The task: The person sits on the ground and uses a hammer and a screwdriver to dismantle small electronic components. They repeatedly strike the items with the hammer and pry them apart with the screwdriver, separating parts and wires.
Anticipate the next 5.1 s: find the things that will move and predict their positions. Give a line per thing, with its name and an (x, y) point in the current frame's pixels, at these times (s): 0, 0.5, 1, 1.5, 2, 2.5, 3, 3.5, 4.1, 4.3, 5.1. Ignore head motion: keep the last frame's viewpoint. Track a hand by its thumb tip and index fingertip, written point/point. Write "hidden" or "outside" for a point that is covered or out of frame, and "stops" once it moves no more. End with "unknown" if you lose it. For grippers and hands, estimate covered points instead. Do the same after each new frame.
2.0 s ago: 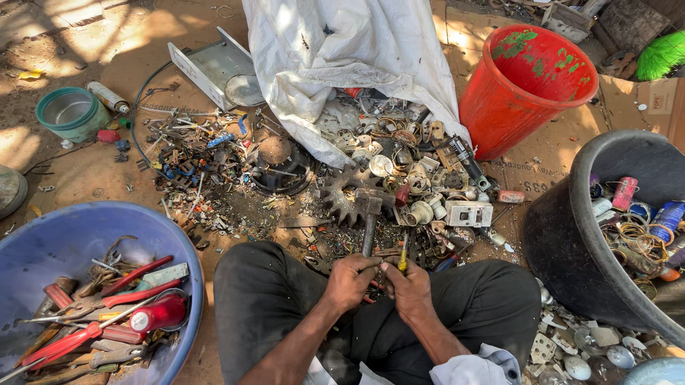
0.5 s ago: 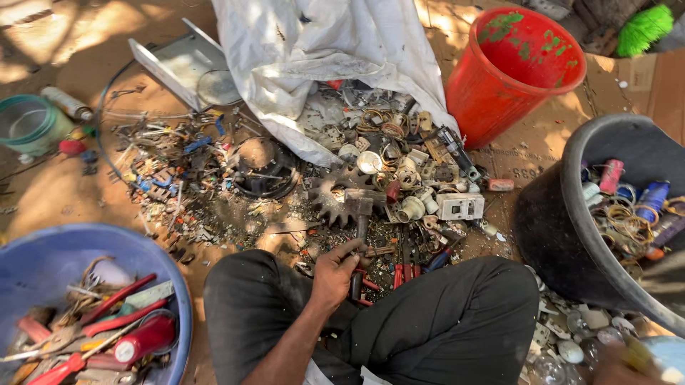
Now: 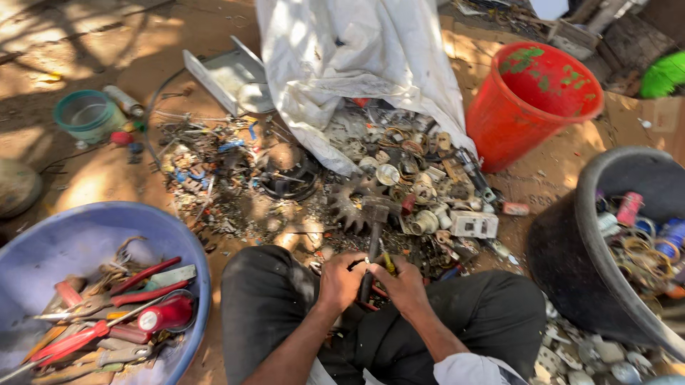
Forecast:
yellow-handled screwdriver: (387, 262) (378, 267) (370, 270) (369, 273) (370, 273) (370, 275) (370, 272) (369, 272) (383, 260) (383, 261) (365, 270)
small red electrical component: hidden (356, 271) (334, 270) (337, 270) (339, 273) (344, 279) (338, 276) (333, 270) (353, 284) (354, 286) (341, 276)
left hand: (365, 264)/(365, 255) (365, 268)/(371, 269) (346, 250)/(350, 251) (348, 250)/(352, 252) (349, 250)/(355, 251) (352, 255)/(357, 254) (351, 253)/(356, 250) (350, 250)/(353, 250) (367, 266)/(369, 266) (367, 265)/(370, 260) (344, 249)/(350, 249)
right hand: (374, 268)/(376, 265) (375, 270)/(378, 259) (372, 277)/(361, 273) (370, 275)/(357, 273) (371, 274)/(357, 273) (373, 279)/(361, 277) (374, 272)/(358, 274) (373, 273)/(359, 277) (374, 265)/(372, 260) (375, 267)/(375, 261) (366, 275)/(355, 276)

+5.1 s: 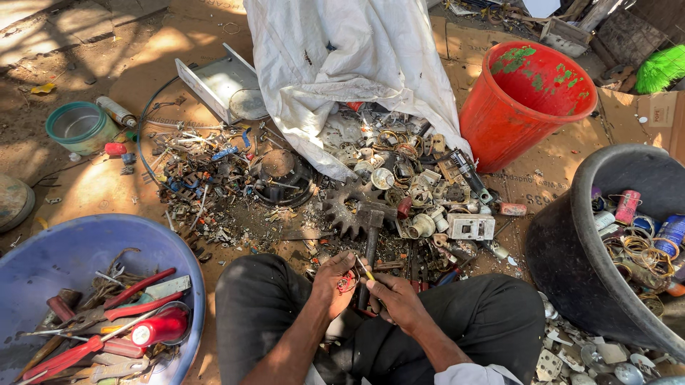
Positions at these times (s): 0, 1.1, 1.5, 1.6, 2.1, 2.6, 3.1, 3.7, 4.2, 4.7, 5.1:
right hand: (371, 282)/(360, 283) (376, 281)/(364, 288) (373, 287)/(365, 286) (371, 287)/(366, 281) (376, 280)/(365, 288) (375, 283)/(364, 288) (372, 289)/(374, 272) (374, 285)/(382, 274) (375, 284)/(385, 268) stops

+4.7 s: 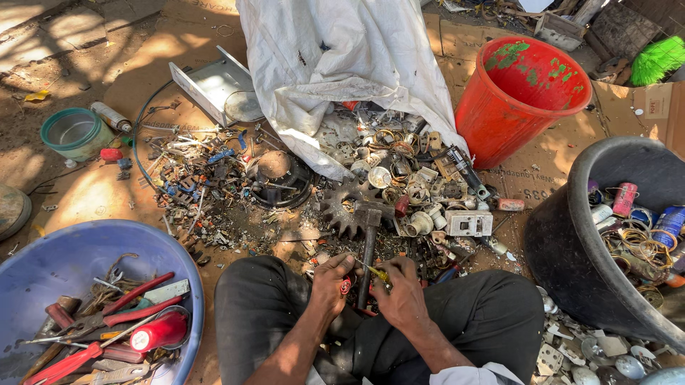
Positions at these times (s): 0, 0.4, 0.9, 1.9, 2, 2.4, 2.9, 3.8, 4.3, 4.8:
yellow-handled screwdriver: (379, 275) (378, 273) (388, 276) (430, 250) (449, 251) (553, 286) (591, 359) (539, 105) (425, 179) (451, 175)
left hand: (351, 258)/(356, 255) (349, 258)/(355, 255) (352, 259)/(358, 256) (358, 272)/(361, 266) (356, 273)/(359, 266) (356, 267)/(360, 263) (350, 263)/(358, 254) (345, 256)/(341, 250) (349, 254)/(348, 249) (355, 256)/(356, 252)
right hand: (376, 282)/(382, 267) (376, 282)/(383, 268) (376, 278)/(386, 268) (408, 250)/(405, 251) (428, 245)/(424, 243) (537, 303)/(531, 292) (620, 381)/(624, 363) (530, 122)/(538, 109) (423, 181)/(419, 174) (433, 179)/(432, 178)

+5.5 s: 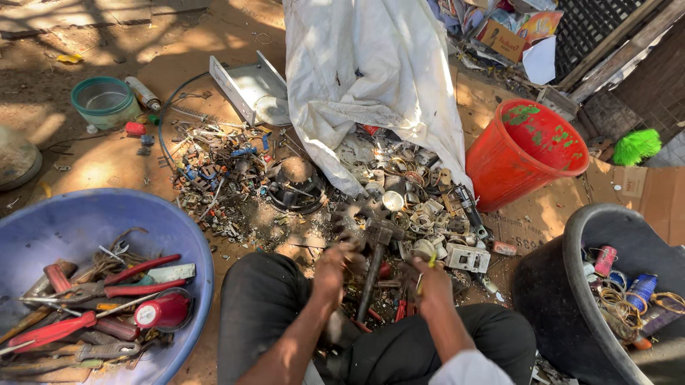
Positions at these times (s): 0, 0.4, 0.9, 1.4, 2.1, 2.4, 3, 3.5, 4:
yellow-handled screwdriver: (430, 263) (389, 268) (400, 267) (417, 259) (380, 278) (423, 258) (382, 278) (383, 272) (392, 262)
bunch of looped copper wire: (353, 263) (349, 252) (347, 254) (370, 249) (352, 256) (332, 255) (349, 259) (355, 265) (333, 252)
left hand: (346, 251)/(358, 249) (336, 238)/(351, 237) (322, 237)/(338, 235) (376, 262)/(375, 253) (361, 257)/(363, 257) (336, 245)/(342, 245) (346, 246)/(348, 249) (352, 253)/(357, 261) (334, 249)/(318, 237)
right hand: (419, 257)/(415, 252) (381, 274)/(387, 263) (387, 267)/(384, 268) (409, 250)/(409, 250) (370, 289)/(365, 283) (420, 260)/(422, 260) (373, 276)/(366, 269) (372, 265)/(369, 261) (374, 265)/(374, 259)

